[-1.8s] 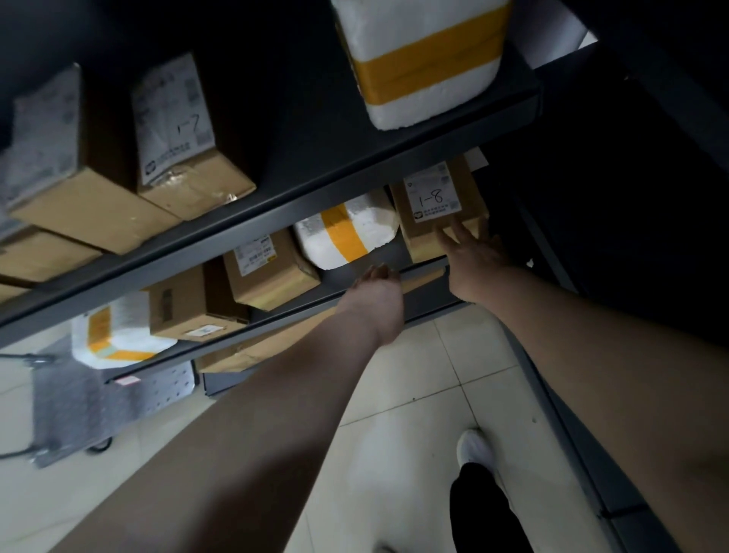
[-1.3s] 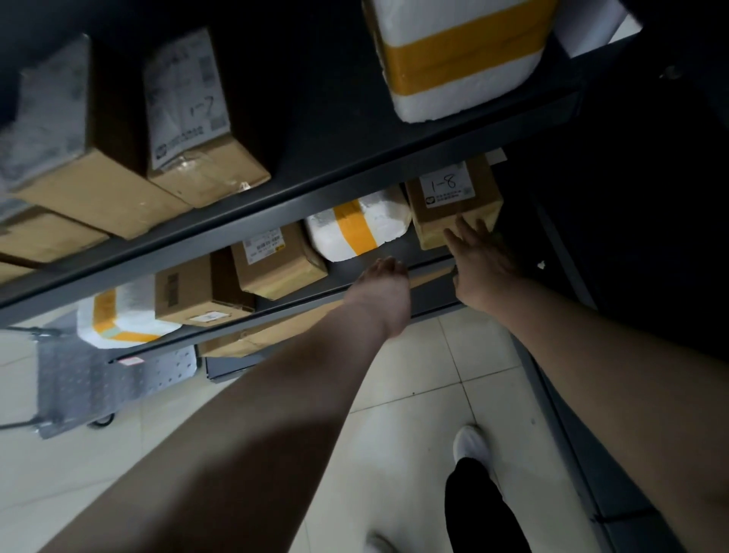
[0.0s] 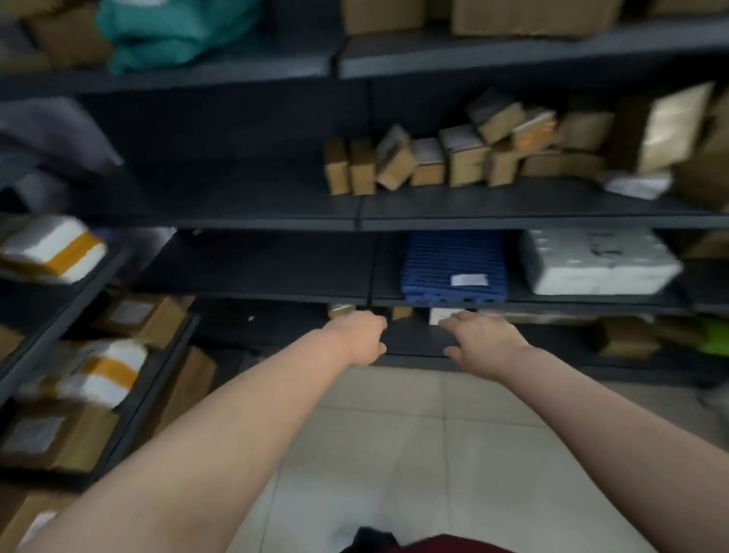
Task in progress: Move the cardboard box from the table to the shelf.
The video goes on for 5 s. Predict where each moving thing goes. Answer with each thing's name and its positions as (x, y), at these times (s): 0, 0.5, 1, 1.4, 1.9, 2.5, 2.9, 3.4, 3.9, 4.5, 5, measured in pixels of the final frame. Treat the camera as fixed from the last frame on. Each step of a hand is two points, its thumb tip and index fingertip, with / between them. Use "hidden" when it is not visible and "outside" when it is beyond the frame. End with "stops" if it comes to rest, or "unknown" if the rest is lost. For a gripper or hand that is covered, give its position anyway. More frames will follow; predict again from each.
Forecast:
left hand: (383, 344)/(381, 326) outside outside outside outside outside outside outside outside outside outside
right hand: (444, 347)/(440, 322) outside outside outside outside outside outside outside outside outside outside

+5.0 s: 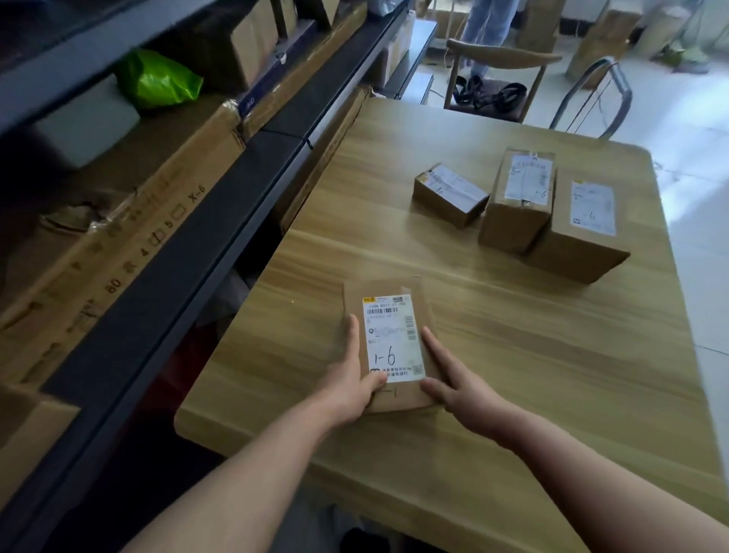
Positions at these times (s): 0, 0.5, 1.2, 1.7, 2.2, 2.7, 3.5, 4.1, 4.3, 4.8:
taped cardboard box labeled 1-6: (391, 343) (384, 362) outside hidden hidden hidden hidden hidden hidden hidden
left hand: (386, 371)/(349, 310) (382, 403)/(337, 351) outside unknown
right hand: (420, 381)/(422, 326) (420, 403)/(414, 344) outside unknown

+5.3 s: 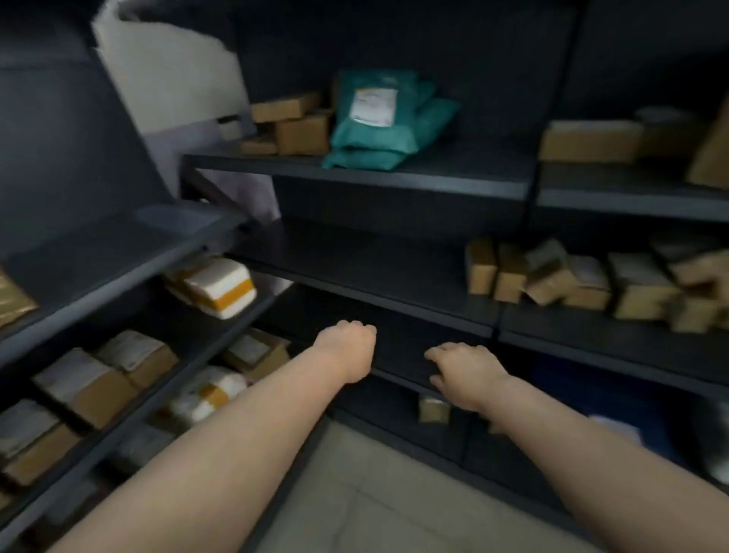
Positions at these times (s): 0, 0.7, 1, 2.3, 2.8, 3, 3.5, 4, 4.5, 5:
left hand: (364, 357)/(367, 337) outside outside unknown
right hand: (430, 375)/(427, 353) outside unknown

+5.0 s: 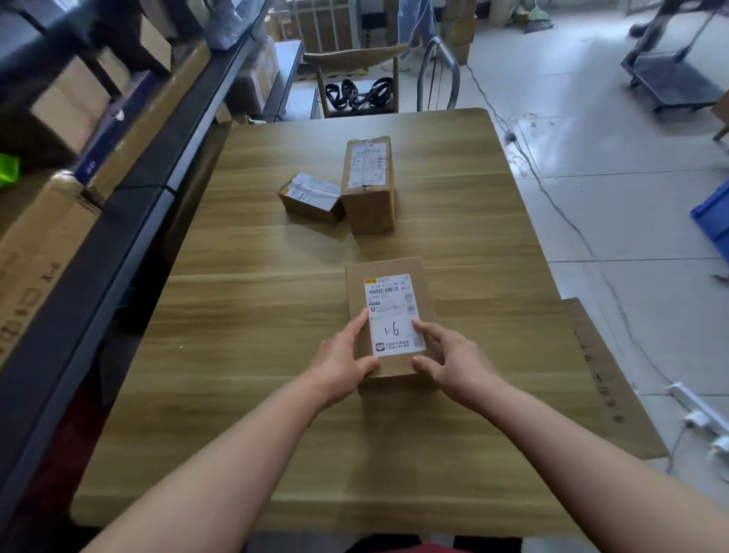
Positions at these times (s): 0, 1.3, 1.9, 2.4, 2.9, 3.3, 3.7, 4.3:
wide plain cardboard box labeled 1-6: (392, 322) (322, 458) outside hidden hidden hidden hidden hidden
left hand: (378, 361)/(366, 306) (343, 548)/(262, 513) unknown
right hand: (414, 355)/(414, 313) (376, 514)/(334, 431) outside unknown

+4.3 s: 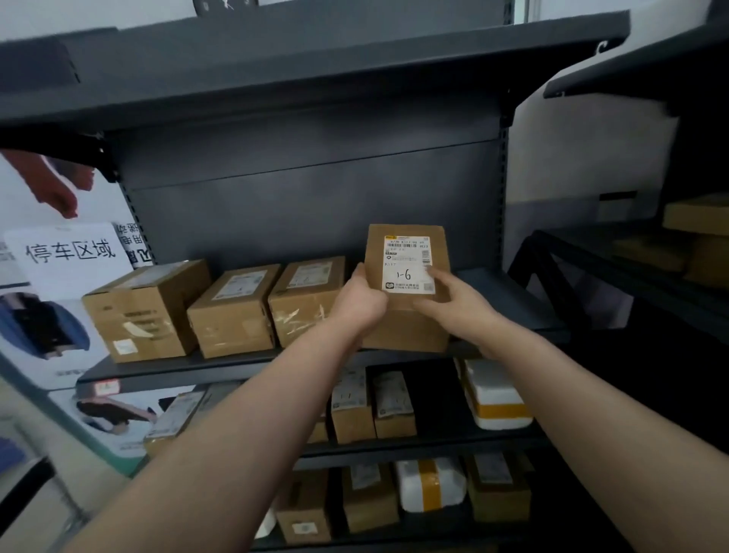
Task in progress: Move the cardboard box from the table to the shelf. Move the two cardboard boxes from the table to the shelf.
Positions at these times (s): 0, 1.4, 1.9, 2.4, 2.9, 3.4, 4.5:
left hand: (384, 297)/(371, 265) (390, 323)/(398, 285) (434, 544)/(461, 525) unknown
right hand: (413, 298)/(427, 262) (444, 333)/(434, 286) outside unknown

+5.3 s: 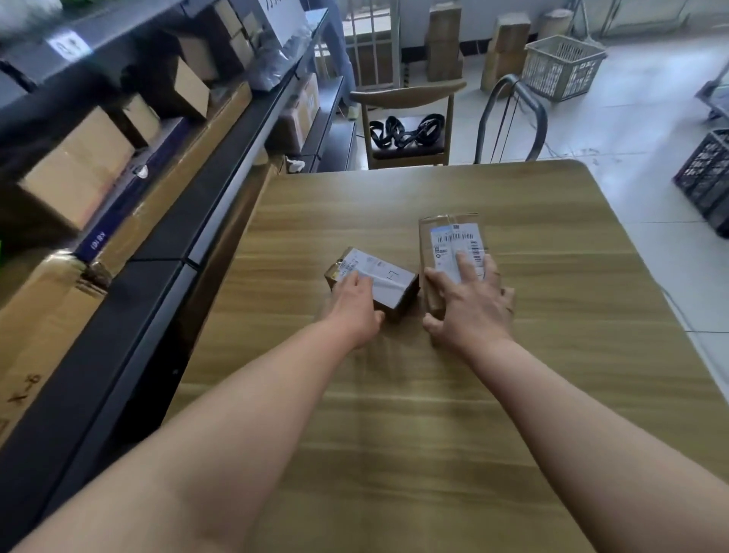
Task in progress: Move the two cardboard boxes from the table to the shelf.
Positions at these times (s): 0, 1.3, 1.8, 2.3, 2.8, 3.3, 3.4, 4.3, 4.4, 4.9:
small cardboard box labeled 1-7: (371, 283) (326, 459) (311, 526) (326, 512) outside outside outside hidden hidden hidden
tall narrow taped cardboard box: (453, 260) (455, 426) (457, 487) (459, 488) (427, 541) outside outside hidden hidden hidden
left hand: (382, 307)/(367, 272) (325, 533)/(363, 474) outside/(326, 500) outside/(318, 510) outside outside outside unknown
right hand: (421, 316)/(427, 266) (442, 543)/(434, 450) outside/(457, 511) outside/(467, 514) outside outside outside unknown

